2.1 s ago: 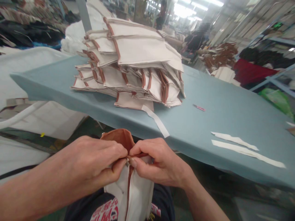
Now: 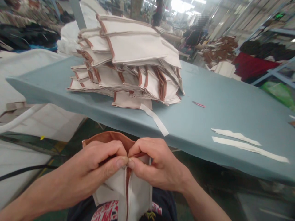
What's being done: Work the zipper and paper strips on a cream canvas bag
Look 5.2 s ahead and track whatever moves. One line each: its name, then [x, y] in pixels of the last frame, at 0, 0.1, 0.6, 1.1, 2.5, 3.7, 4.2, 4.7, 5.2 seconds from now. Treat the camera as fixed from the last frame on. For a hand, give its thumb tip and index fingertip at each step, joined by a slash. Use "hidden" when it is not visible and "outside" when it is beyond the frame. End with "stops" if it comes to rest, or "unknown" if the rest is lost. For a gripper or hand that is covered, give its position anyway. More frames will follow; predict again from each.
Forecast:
cream canvas bag with brown lining: [125, 184] [126, 185] [124, 188] [115, 188] [125, 173] [123, 185] [127, 189] [129, 184] [124, 186]
right hand: [127, 160]/[132, 167] [124, 163]/[132, 169] [115, 180]/[131, 171] [112, 165]/[123, 171] [116, 141]/[120, 136] [122, 157]/[138, 155] [120, 166]/[136, 156] [126, 163]/[138, 156] [118, 168]/[133, 161]

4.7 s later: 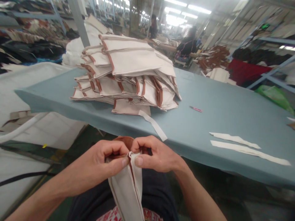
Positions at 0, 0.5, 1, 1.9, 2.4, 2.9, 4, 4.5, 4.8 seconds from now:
cream canvas bag with brown lining: [127, 186] [122, 189] [122, 183] [118, 167] hidden hidden [124, 185] [126, 181] [128, 180]
white paper strip: [155, 125] [155, 125] [155, 125] [155, 125] [155, 125] [153, 120] [135, 142] [143, 148] [146, 149]
left hand: [131, 162]/[122, 170] [128, 165]/[114, 174] [119, 153]/[102, 168] [121, 152]/[124, 161] unknown
right hand: [123, 165]/[136, 160] [116, 170]/[131, 164] [113, 150]/[121, 153] [126, 167]/[125, 157] [148, 137]/[145, 135] [148, 118]/[150, 122] [152, 124]/[153, 122] [170, 136]/[167, 137] [183, 137]/[181, 138]

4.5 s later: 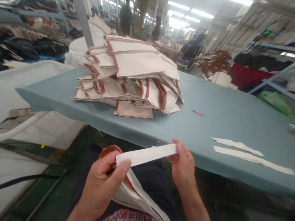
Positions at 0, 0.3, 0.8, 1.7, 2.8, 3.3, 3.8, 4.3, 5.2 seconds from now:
cream canvas bag with brown lining: [130, 190] [132, 190] [135, 197] [124, 196] [123, 190] [118, 195] [121, 184] [119, 187] [119, 180]
white paper strip: [147, 154] [149, 156] [142, 185] [137, 171] [138, 164] [129, 172] [150, 184] [139, 174] [129, 177]
left hand: [127, 159]/[124, 174] [132, 159]/[127, 176] [141, 168]/[132, 186] [130, 168]/[121, 183] [123, 165]/[122, 172] [125, 188]/[115, 207] [119, 165]/[120, 181] [121, 162]/[127, 176] [122, 170]/[125, 179]
right hand: [175, 142]/[170, 142] [188, 143]/[184, 143] [140, 165]/[137, 154] [126, 170]/[124, 162] [137, 152]/[130, 160] [131, 163]/[127, 174] [147, 172]/[149, 188] [125, 165]/[127, 175] [125, 167]/[130, 172]

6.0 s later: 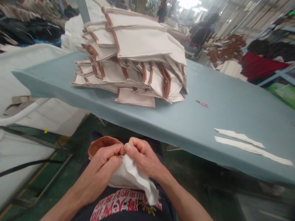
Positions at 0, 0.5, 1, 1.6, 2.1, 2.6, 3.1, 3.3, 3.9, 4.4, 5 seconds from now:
cream canvas bag with brown lining: [122, 173] [122, 180] [121, 190] [122, 177] [125, 175] [123, 175] [119, 177] [123, 177] [125, 177] [129, 178] [124, 177]
white paper strip: [141, 178] [133, 172] [129, 197] [129, 179] [132, 174] [130, 179] [124, 182] [127, 183] [129, 181] [133, 185] [129, 184]
left hand: [122, 156]/[120, 169] [128, 155]/[125, 169] [121, 168]/[111, 187] [125, 158]/[123, 169] [110, 160]/[127, 162] [122, 159]/[117, 174] [117, 161]/[110, 172] [128, 157]/[113, 177] [135, 160]/[117, 176] [128, 164]/[110, 179] [128, 165]/[108, 180]
right hand: [117, 149]/[132, 156] [131, 131]/[132, 142] [107, 184]/[133, 172] [122, 163]/[131, 170] [128, 160]/[130, 163] [134, 165]/[135, 170] [131, 167]/[129, 175] [134, 165]/[137, 172] [135, 168]/[140, 176] [132, 167]/[150, 174] [127, 163]/[132, 171]

